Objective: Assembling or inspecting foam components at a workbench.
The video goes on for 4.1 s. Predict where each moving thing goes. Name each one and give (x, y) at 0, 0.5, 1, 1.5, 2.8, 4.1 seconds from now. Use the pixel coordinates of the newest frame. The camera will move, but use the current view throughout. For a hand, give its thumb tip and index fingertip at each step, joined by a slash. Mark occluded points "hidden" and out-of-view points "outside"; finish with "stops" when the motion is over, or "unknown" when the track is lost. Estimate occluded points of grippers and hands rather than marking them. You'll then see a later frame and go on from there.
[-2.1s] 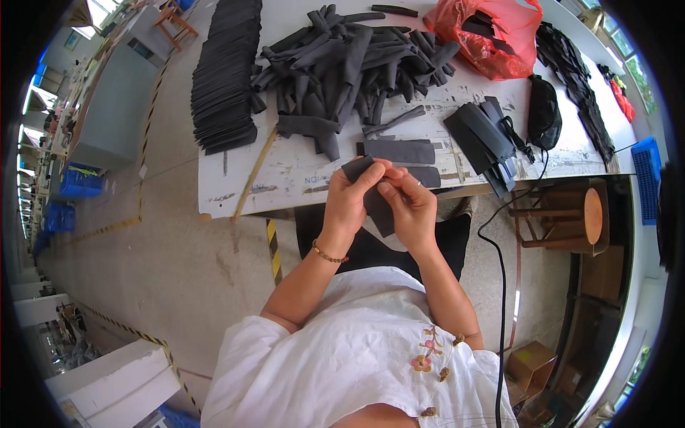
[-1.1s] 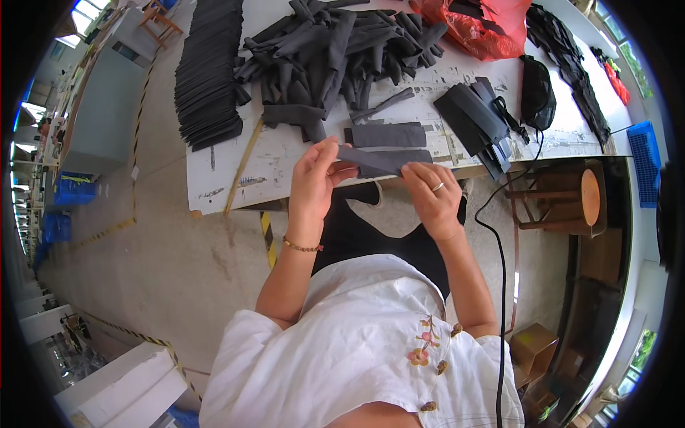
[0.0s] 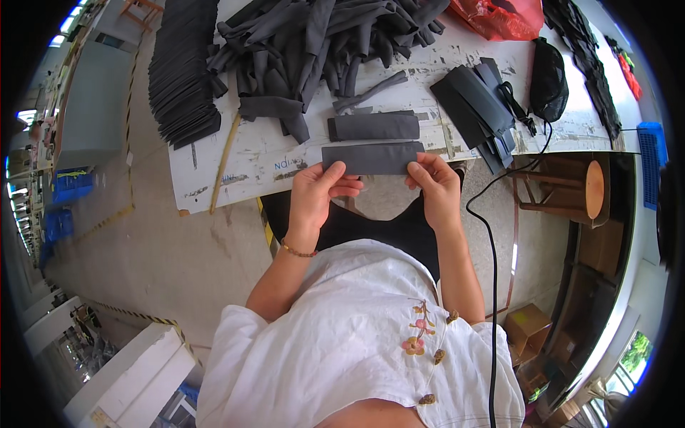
dark gray fabric sleeve: (371, 92) (371, 92) (371, 92) (378, 99) (334, 84) (298, 100)
dark flat insert strip: hidden hidden (469, 95) (475, 95) (404, 131) (372, 137)
left hand: (340, 161)/(348, 166) (351, 176)/(346, 175) (373, 83)/(367, 77) (373, 96)/(365, 88) (340, 80)/(342, 74) (358, 101)/(380, 112)
right hand: (413, 165)/(412, 157) (421, 169)/(426, 159) (460, 121)/(468, 116) (450, 112)/(463, 105) (406, 146)/(409, 127) (367, 158)/(375, 142)

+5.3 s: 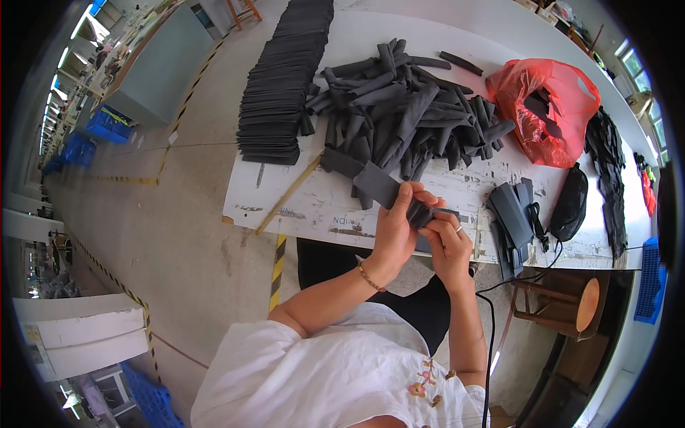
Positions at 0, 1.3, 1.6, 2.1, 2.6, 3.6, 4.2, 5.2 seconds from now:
dark gray fabric sleeve: (390, 194) (407, 189) (403, 188) (403, 191) (406, 202) (425, 193) (439, 214) (442, 224)
left hand: (403, 186)/(420, 189) (407, 176)/(421, 193) (406, 177)/(420, 194) (389, 168)/(409, 179) (373, 159)/(389, 161) (378, 161)/(391, 164) (365, 181)/(374, 180) (342, 170)/(345, 169)
right hand: (424, 230)/(429, 225) (423, 225)/(424, 229) (423, 221)/(423, 228) (419, 222)/(418, 221) (432, 214)/(431, 216) (441, 228)/(447, 220) (467, 225)/(464, 223) (502, 218)/(502, 216)

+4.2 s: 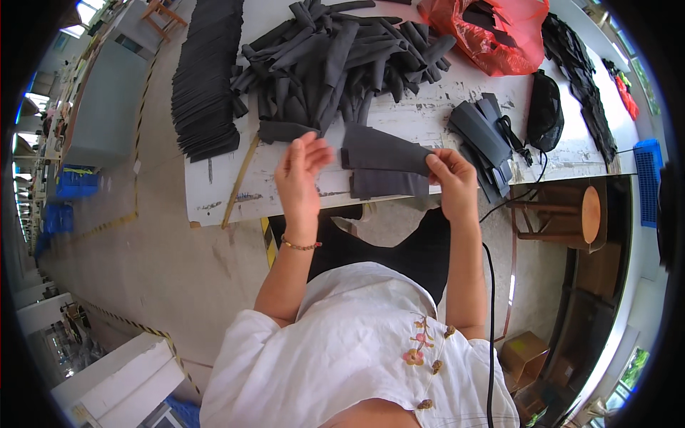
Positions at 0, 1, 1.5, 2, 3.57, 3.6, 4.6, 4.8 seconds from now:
dark gray fabric sleeve: (287, 131) (277, 135) (318, 160) (320, 156) (301, 160) (302, 158) (309, 165) (316, 167)
dark flat insert strip: (479, 129) (477, 124) (394, 173) (387, 193) (369, 181) (369, 180) (376, 178) (375, 180)
left hand: (305, 142)/(315, 138) (280, 139)/(284, 136) (315, 158)/(330, 150) (325, 157)/(324, 150) (350, 149)/(367, 144) (348, 147)/(367, 141) (309, 123)/(323, 123) (321, 123)/(332, 130)
right hand: (430, 156)/(428, 154) (472, 141)/(471, 138) (388, 193)/(405, 182) (392, 209)/(393, 179) (375, 198)/(382, 184) (377, 198)/(385, 184) (387, 201)/(392, 195) (386, 201)/(391, 195)

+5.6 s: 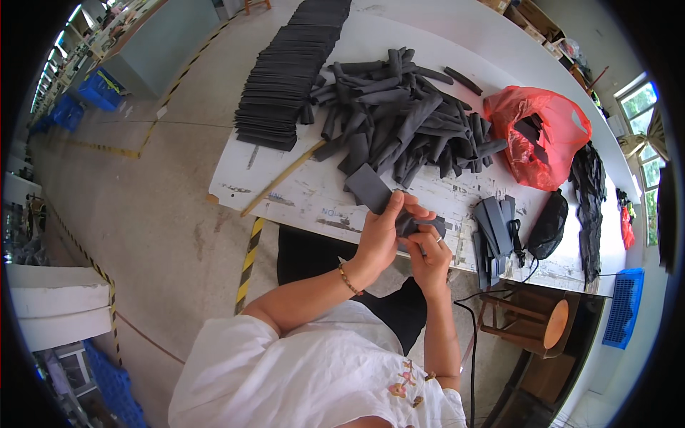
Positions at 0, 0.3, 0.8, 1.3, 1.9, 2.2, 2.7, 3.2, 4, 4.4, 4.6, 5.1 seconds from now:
dark gray fabric sleeve: (383, 199) (379, 199) (375, 201) (378, 201) (400, 189) (410, 193) (403, 203) (399, 210) (407, 230) (395, 244) (394, 245) (376, 226)
left hand: (397, 192)/(414, 203) (389, 188)/(409, 197) (379, 184)/(404, 187) (348, 167)/(361, 162) (395, 216)/(393, 217) (399, 231)/(398, 236) (393, 219)/(391, 219) (388, 211)/(388, 218) (383, 212)/(386, 231) (403, 207)/(408, 212) (404, 209)/(407, 219) (360, 177)/(373, 185)
right hand: (404, 240)/(412, 239) (403, 240)/(410, 237) (420, 215)/(415, 220) (408, 227)/(411, 223) (418, 229)/(416, 219) (418, 227)/(409, 223) (412, 236)/(404, 233) (410, 239)/(403, 238) (419, 239)/(422, 231) (402, 233)/(405, 233) (400, 233)/(404, 233) (397, 248)/(396, 252)

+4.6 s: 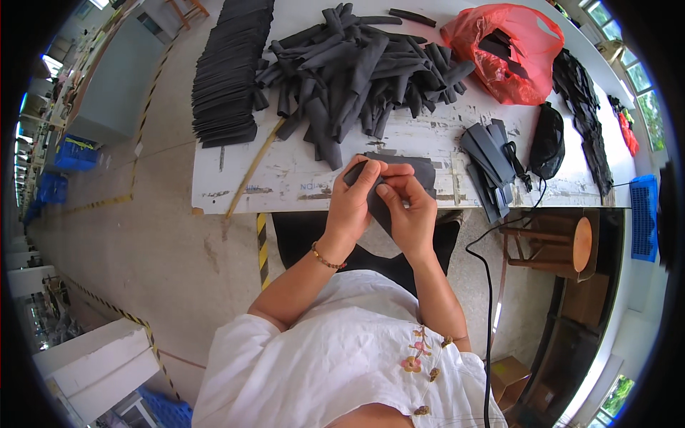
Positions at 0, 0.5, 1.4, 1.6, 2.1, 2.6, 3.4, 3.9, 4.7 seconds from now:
dark gray fabric sleeve: (377, 201) (352, 187) (380, 192) (381, 191) (373, 200) (368, 205) (354, 202) (350, 192) (402, 198)
left hand: (374, 160)/(382, 170) (319, 142)/(336, 146) (335, 163)/(337, 152) (345, 173)/(340, 154) (364, 171)/(369, 153) (368, 172)/(382, 173) (337, 159)/(353, 165) (314, 153)/(331, 151) (377, 186)/(367, 171)
right hand: (382, 187)/(386, 185) (384, 203)/(385, 207) (419, 197)/(412, 186) (428, 198)/(429, 178) (408, 203)/(401, 205) (383, 200)/(382, 201) (388, 207)/(387, 207) (400, 203)/(392, 206) (424, 209)/(434, 195)

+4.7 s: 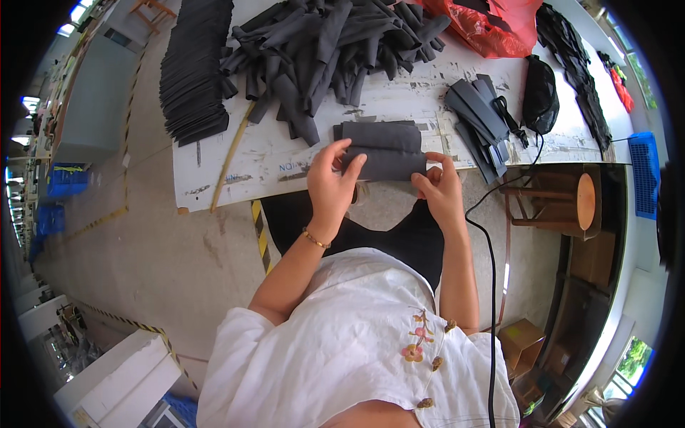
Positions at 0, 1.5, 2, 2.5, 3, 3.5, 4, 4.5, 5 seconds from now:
dark gray fabric sleeve: (384, 166) (359, 149) stops
dark gray fabric sleeve: (296, 110) (308, 141) (285, 113) (293, 101) (307, 94) (307, 90) (291, 99) (277, 89) (297, 90)
dark flat insert strip: (477, 110) (454, 102) (379, 128) (375, 136) (378, 130) (369, 117) (360, 127) (356, 127) hidden
left hand: (360, 156)/(348, 142) (293, 148)/(305, 150) (288, 117)/(294, 115) (297, 99)/(296, 101) (312, 93)/(309, 94) (318, 91)/(313, 94) (336, 96)/(349, 93) (326, 89)/(333, 94) (305, 76)/(326, 70)
right hand: (415, 176)/(424, 159) (461, 110)/(471, 85) (379, 146)/(389, 114) (377, 155)/(384, 128) (380, 142)/(382, 121) (383, 127)/(380, 112) (353, 138)/(354, 106) (368, 146)/(369, 124) (363, 133)/(369, 126)

